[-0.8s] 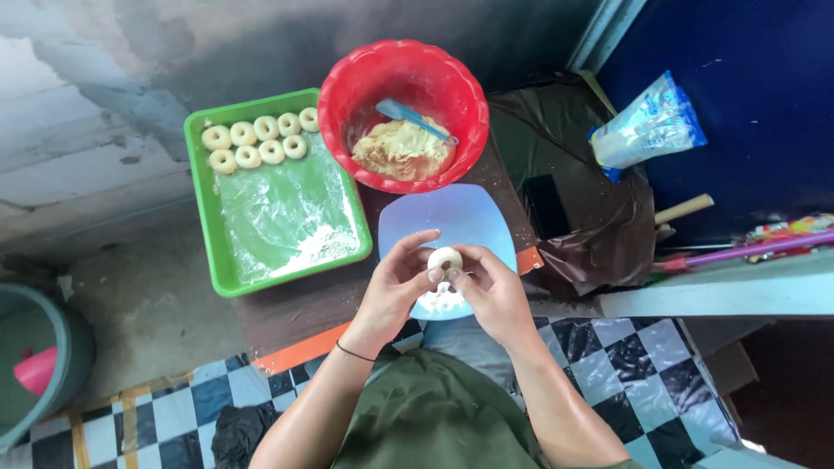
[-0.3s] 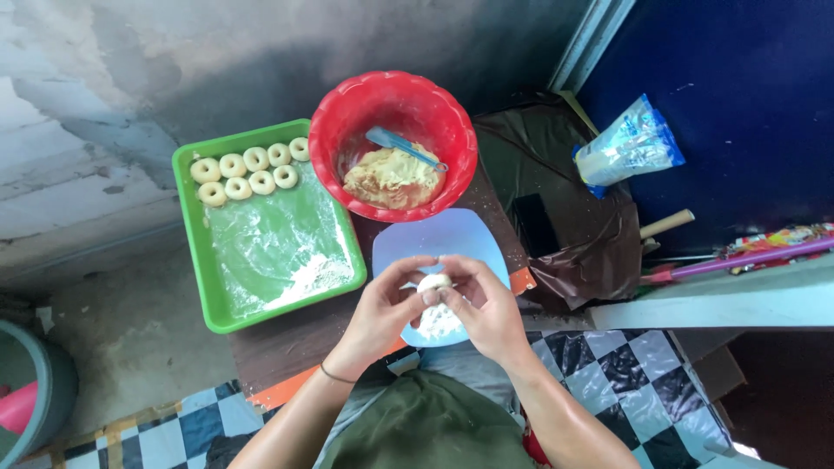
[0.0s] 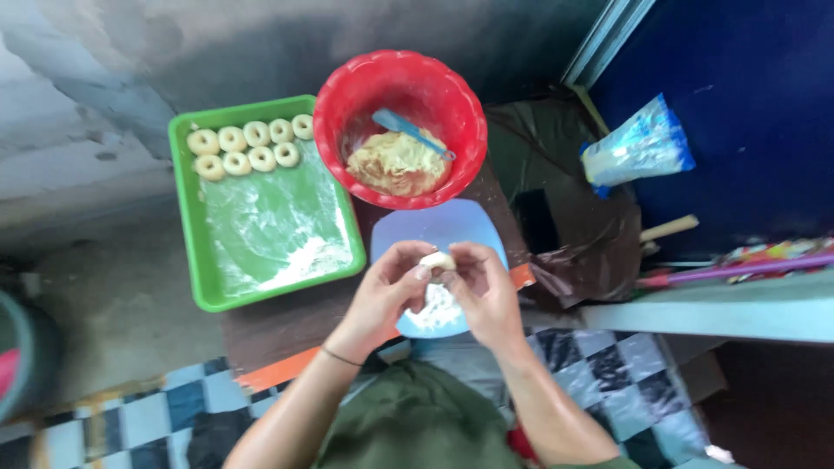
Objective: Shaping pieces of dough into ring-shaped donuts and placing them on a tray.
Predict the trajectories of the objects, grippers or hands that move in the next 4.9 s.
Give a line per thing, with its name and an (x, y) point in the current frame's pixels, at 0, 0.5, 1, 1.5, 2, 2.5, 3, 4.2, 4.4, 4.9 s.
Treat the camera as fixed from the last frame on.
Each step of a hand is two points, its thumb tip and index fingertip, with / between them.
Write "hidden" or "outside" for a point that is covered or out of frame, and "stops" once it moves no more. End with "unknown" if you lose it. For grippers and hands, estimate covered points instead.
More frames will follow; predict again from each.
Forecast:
ring-shaped dough piece: (438, 266) (433, 262) (417, 262) (417, 259) (417, 260) (413, 258) (413, 247) hidden hidden (402, 251)
left hand: (425, 270)/(430, 249) (411, 257)/(419, 247) (396, 249)/(411, 236) (401, 248)/(411, 235) (404, 256)/(410, 242) (407, 254)/(414, 245) (407, 248)/(411, 237) (397, 225)/(416, 243) (400, 226)/(418, 248) (386, 216)/(423, 206)
right hand: (442, 275)/(449, 249) (440, 266)/(440, 249) (426, 264)/(422, 243) (415, 267)/(416, 236) (421, 264)/(417, 244) (419, 264)/(419, 250) (416, 255)/(416, 235) (413, 287)/(395, 255) (411, 289)/(396, 270) (419, 254)/(411, 235)

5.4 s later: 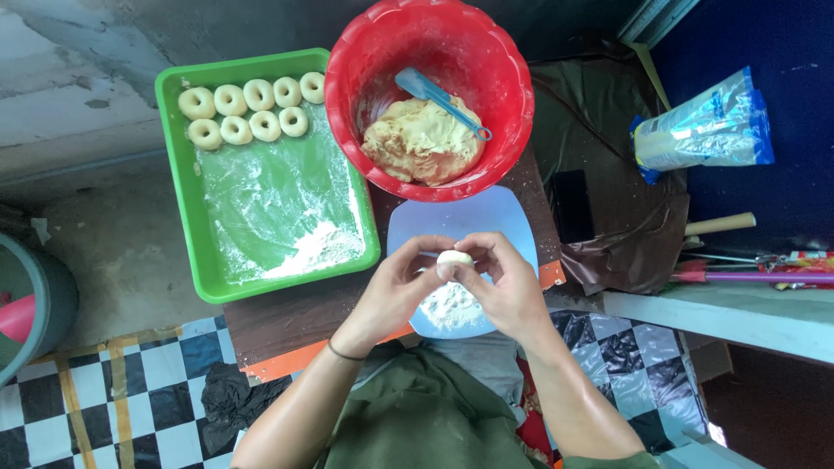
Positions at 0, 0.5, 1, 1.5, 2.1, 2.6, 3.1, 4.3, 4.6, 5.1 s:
ring-shaped dough piece: (453, 262) (449, 266) (448, 266) (443, 267) (441, 266) (441, 263) (435, 261) hidden hidden (425, 257)
left hand: (449, 263)/(453, 241) (448, 269)/(447, 248) (440, 260)/(447, 241) (424, 265)/(439, 238) (426, 259)/(437, 237) (421, 262)/(436, 239) (407, 245)/(435, 225) (420, 230)/(442, 260) (409, 232)/(441, 256) (417, 230)/(446, 240)
right hand: (447, 270)/(456, 249) (457, 271)/(454, 237) (454, 267)/(453, 242) (450, 272)/(449, 250) (453, 263)/(446, 248) (451, 268)/(445, 245) (444, 270)/(445, 247) (426, 313)/(415, 262) (437, 303)/(409, 255) (443, 299)/(425, 255)

